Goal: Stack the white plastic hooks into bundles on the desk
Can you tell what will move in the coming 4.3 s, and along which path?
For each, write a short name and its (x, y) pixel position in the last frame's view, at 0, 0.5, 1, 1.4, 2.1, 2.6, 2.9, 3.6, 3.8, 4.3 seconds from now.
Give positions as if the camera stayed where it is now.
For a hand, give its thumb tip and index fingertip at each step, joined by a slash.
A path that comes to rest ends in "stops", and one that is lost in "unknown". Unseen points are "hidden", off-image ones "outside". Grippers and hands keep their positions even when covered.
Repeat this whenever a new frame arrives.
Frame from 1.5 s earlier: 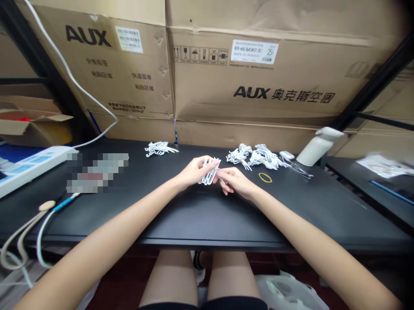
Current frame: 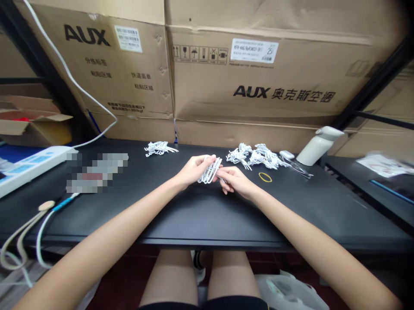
left hand: (218, 157)/(219, 165) (218, 158)/(217, 160) (217, 159)/(218, 159) (217, 159)/(214, 161) (215, 154)/(214, 159) (215, 157)/(213, 161) (216, 159)/(214, 163) (220, 163)/(223, 165) (223, 168)/(225, 161) (210, 153)/(211, 154)

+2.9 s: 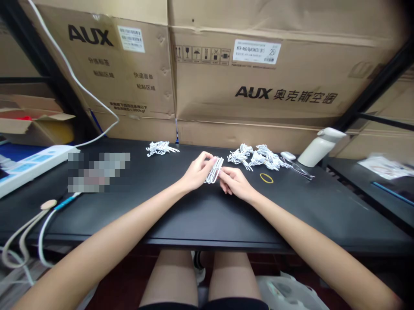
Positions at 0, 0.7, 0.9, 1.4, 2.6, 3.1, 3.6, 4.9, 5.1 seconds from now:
bundle of white plastic hooks: (215, 170) (215, 172) (214, 169) (208, 164) (201, 161) (205, 163) (209, 167) (195, 156) (196, 156)
white plastic hook: hidden hidden hidden hidden (231, 152) (216, 163) (212, 169) hidden hidden
left hand: (217, 160)/(215, 163) (221, 163)/(224, 165) (225, 168)/(227, 162) (212, 153)/(212, 154) (206, 149)/(207, 153) (212, 154)/(212, 157) (218, 160)/(218, 159) (199, 144)/(199, 146) (201, 145)/(200, 147)
right hand: (218, 171)/(218, 181) (216, 173)/(217, 184) (216, 175)/(217, 185) (216, 173)/(214, 179) (236, 159)/(238, 157) (223, 170)/(226, 168) (218, 175)/(221, 173) (224, 178)/(221, 172) (232, 175)/(228, 174)

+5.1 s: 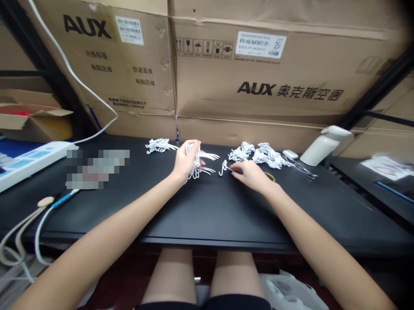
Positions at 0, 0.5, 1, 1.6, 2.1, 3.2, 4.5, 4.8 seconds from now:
bundle of white plastic hooks: (196, 153) (202, 158) (206, 160) (206, 161) (207, 162) (196, 156) stops
white plastic hook: (224, 167) (227, 153) (218, 156) (211, 164) hidden hidden hidden hidden
left hand: (201, 142)/(201, 144) (209, 148)/(207, 149) (215, 153)/(214, 153) (215, 154)/(213, 154) (217, 157)/(214, 155) (200, 145)/(197, 148) (204, 146)/(202, 148) (205, 147)/(203, 148)
right hand: (233, 173)/(229, 173) (239, 154)/(243, 152) (230, 159)/(234, 157) (221, 168)/(225, 165) (221, 169)/(224, 166) (204, 199)/(199, 170) (228, 167)/(228, 166) (229, 171)/(226, 171)

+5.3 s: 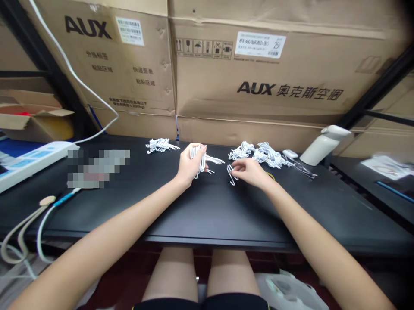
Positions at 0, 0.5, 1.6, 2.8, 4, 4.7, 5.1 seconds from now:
bundle of white plastic hooks: (201, 158) (208, 161) (209, 162) (213, 167) (212, 165) (187, 151) (195, 156)
white plastic hook: (231, 174) (234, 163) (220, 169) hidden hidden hidden hidden
left hand: (207, 147)/(205, 149) (216, 155)/(214, 155) (218, 158)/(216, 157) (222, 161)/(221, 161) (227, 167)/(219, 160) (192, 139)/(188, 144) (200, 145)/(196, 150)
right hand: (233, 174)/(231, 170) (235, 160)/(237, 161) (220, 167)/(221, 167) (220, 169)/(221, 175) (218, 172)/(221, 174) (226, 161)/(226, 162) (212, 177)/(211, 162)

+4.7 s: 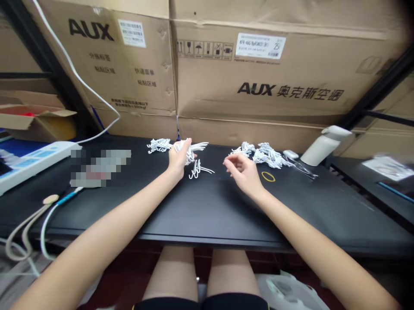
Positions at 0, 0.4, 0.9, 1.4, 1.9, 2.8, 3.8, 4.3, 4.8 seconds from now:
bundle of white plastic hooks: (188, 151) (195, 156) (206, 165) (203, 162) (198, 158) (205, 159) (206, 159) (210, 161) (212, 163)
white plastic hook: (197, 168) (197, 168) (209, 177) (212, 176) (224, 171) (231, 181) (241, 154) (237, 155) (232, 158)
white plastic hook: (195, 172) (195, 172) (206, 182) stops
left hand: (193, 140)/(188, 144) (201, 145)/(197, 151) (215, 155)/(211, 159) (211, 152)/(206, 155) (204, 148)/(200, 151) (214, 153)/(208, 152) (216, 155)/(210, 153) (221, 161)/(215, 156) (222, 163)/(217, 157)
right hand: (226, 161)/(226, 162) (212, 177)/(211, 162) (215, 179)/(212, 175) (220, 173)/(216, 170) (224, 171)/(224, 165) (227, 178)/(227, 163) (235, 153)/(237, 151) (231, 155)/(231, 157) (223, 163)/(223, 161)

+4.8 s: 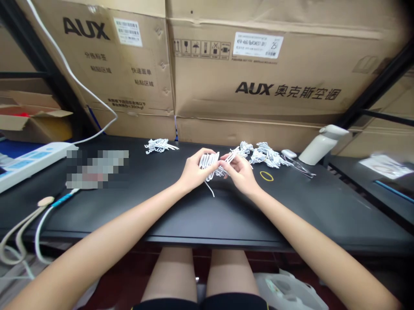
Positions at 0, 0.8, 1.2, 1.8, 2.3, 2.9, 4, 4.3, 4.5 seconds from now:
white plastic hook: (230, 158) (218, 173) (218, 169) hidden hidden hidden hidden hidden hidden
right hand: (221, 163)/(221, 161) (220, 165)/(213, 161) (225, 165)/(213, 168) (217, 176)/(213, 170) (217, 173)/(211, 168) stops

